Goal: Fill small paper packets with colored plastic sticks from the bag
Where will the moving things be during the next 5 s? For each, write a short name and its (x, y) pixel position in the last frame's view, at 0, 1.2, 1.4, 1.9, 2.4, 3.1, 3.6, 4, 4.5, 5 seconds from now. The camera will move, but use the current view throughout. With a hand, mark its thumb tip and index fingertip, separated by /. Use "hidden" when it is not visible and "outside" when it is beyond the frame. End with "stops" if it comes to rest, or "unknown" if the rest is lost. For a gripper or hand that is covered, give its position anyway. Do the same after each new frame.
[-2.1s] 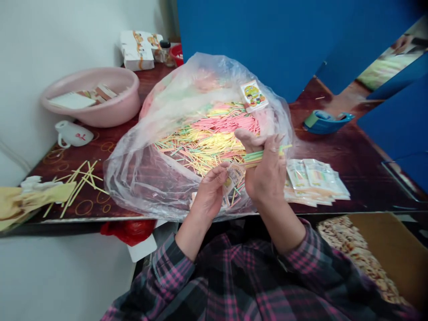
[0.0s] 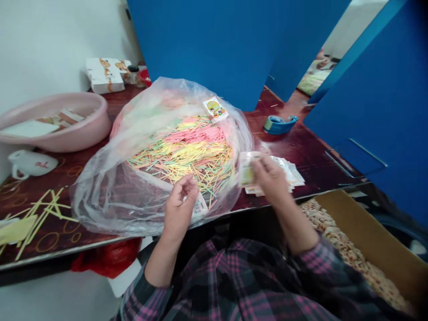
small printed packet: (249, 168) (261, 172) stops
small printed packet: hidden (196, 194) (195, 197) (186, 197) hidden hidden hidden (167, 195) (197, 172) (195, 168)
left hand: (198, 188)/(192, 177) (197, 196)/(189, 182) (195, 199)/(190, 189) (184, 201)/(186, 204) (181, 202)/(184, 206) (177, 204)/(181, 210) (177, 203)/(181, 210) (173, 199)/(174, 205) (188, 169)/(190, 175) (187, 166)/(188, 174)
right hand: (252, 163)/(249, 164) (201, 188)/(205, 194) (199, 194)/(203, 195) (184, 185)/(190, 188) (180, 186)/(188, 180) (190, 181)/(193, 179) (191, 180)/(191, 180) (190, 174)/(191, 179) (195, 176)/(193, 177) (189, 179)/(190, 183)

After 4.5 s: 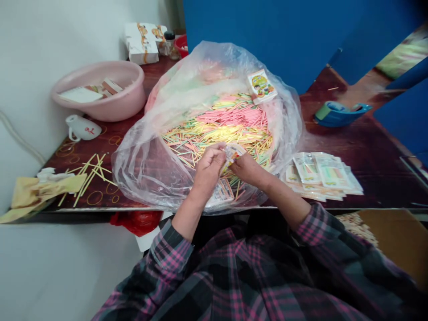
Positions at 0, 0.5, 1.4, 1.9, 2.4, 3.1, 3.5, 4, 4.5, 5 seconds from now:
small printed packet: (230, 156) (228, 151) (208, 178) (204, 179) (203, 180) (203, 180) (203, 179) (203, 179) (203, 179) (225, 162)
left hand: (224, 151)/(224, 158) (221, 148)/(221, 157) (206, 172)/(205, 179) (203, 172)/(202, 178) (201, 172)/(200, 178) (201, 172)/(201, 179) (201, 172)/(200, 179) (200, 172)/(200, 178) (202, 172)/(201, 178) (222, 158)/(221, 167)
right hand: (226, 161)/(222, 161) (219, 162)/(218, 167) (243, 166)/(244, 163) (217, 169)/(217, 159) (237, 167)/(242, 158) (240, 159)/(240, 161) (234, 157)/(233, 157) (224, 168)/(224, 162) (226, 163)/(223, 162) (227, 164)/(223, 163)

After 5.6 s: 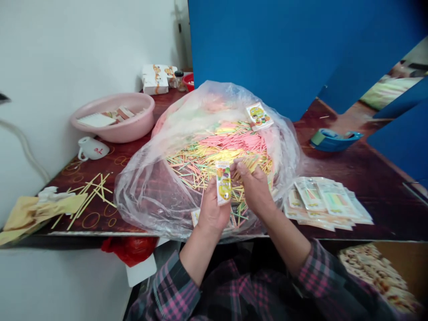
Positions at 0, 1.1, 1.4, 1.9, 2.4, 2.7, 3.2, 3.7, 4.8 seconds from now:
small printed packet: (223, 183) (226, 184) (223, 186) (228, 187) (228, 195) (230, 191) (232, 189) hidden (235, 195)
bunch of yellow and pink sticks: (249, 164) (249, 176) (237, 191) (260, 171) (248, 177) (257, 171) (262, 168) (260, 181) (253, 179)
left hand: (224, 175)/(226, 174) (222, 181)/(222, 183) (222, 183)/(225, 187) (227, 185)/(222, 186) (232, 188)/(229, 192) (231, 188)/(227, 191) (230, 186)/(225, 188) unknown
right hand: (238, 164)/(233, 167) (234, 174)/(235, 180) (224, 189)/(230, 197) (273, 143)/(253, 158) (266, 152)/(241, 158) (274, 150)/(252, 157) (250, 157)/(243, 156) (244, 171)/(238, 175) (271, 156)/(249, 158)

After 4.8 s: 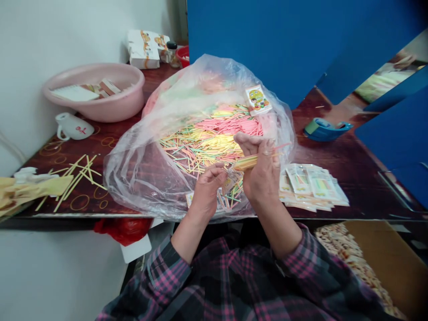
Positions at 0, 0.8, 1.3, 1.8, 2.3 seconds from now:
small printed packet: (229, 178) (229, 175) (228, 169) (240, 174) (243, 182)
bunch of yellow and pink sticks: (249, 161) (236, 170) hidden hidden hidden
right hand: (269, 138)/(246, 141) (245, 145)/(232, 143) (228, 166)/(227, 159) (245, 166)/(242, 169) (247, 181)/(246, 188)

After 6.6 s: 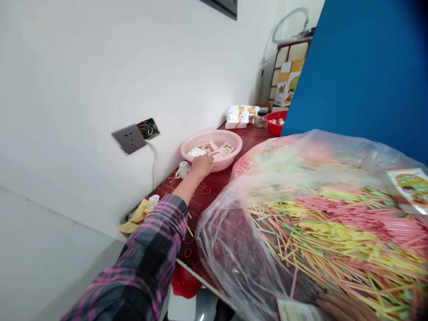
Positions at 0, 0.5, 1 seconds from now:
small white notebook: (197, 152) (200, 150) (215, 150)
left hand: (216, 164)/(212, 163) (205, 152)/(195, 146) (213, 154)/(202, 142)

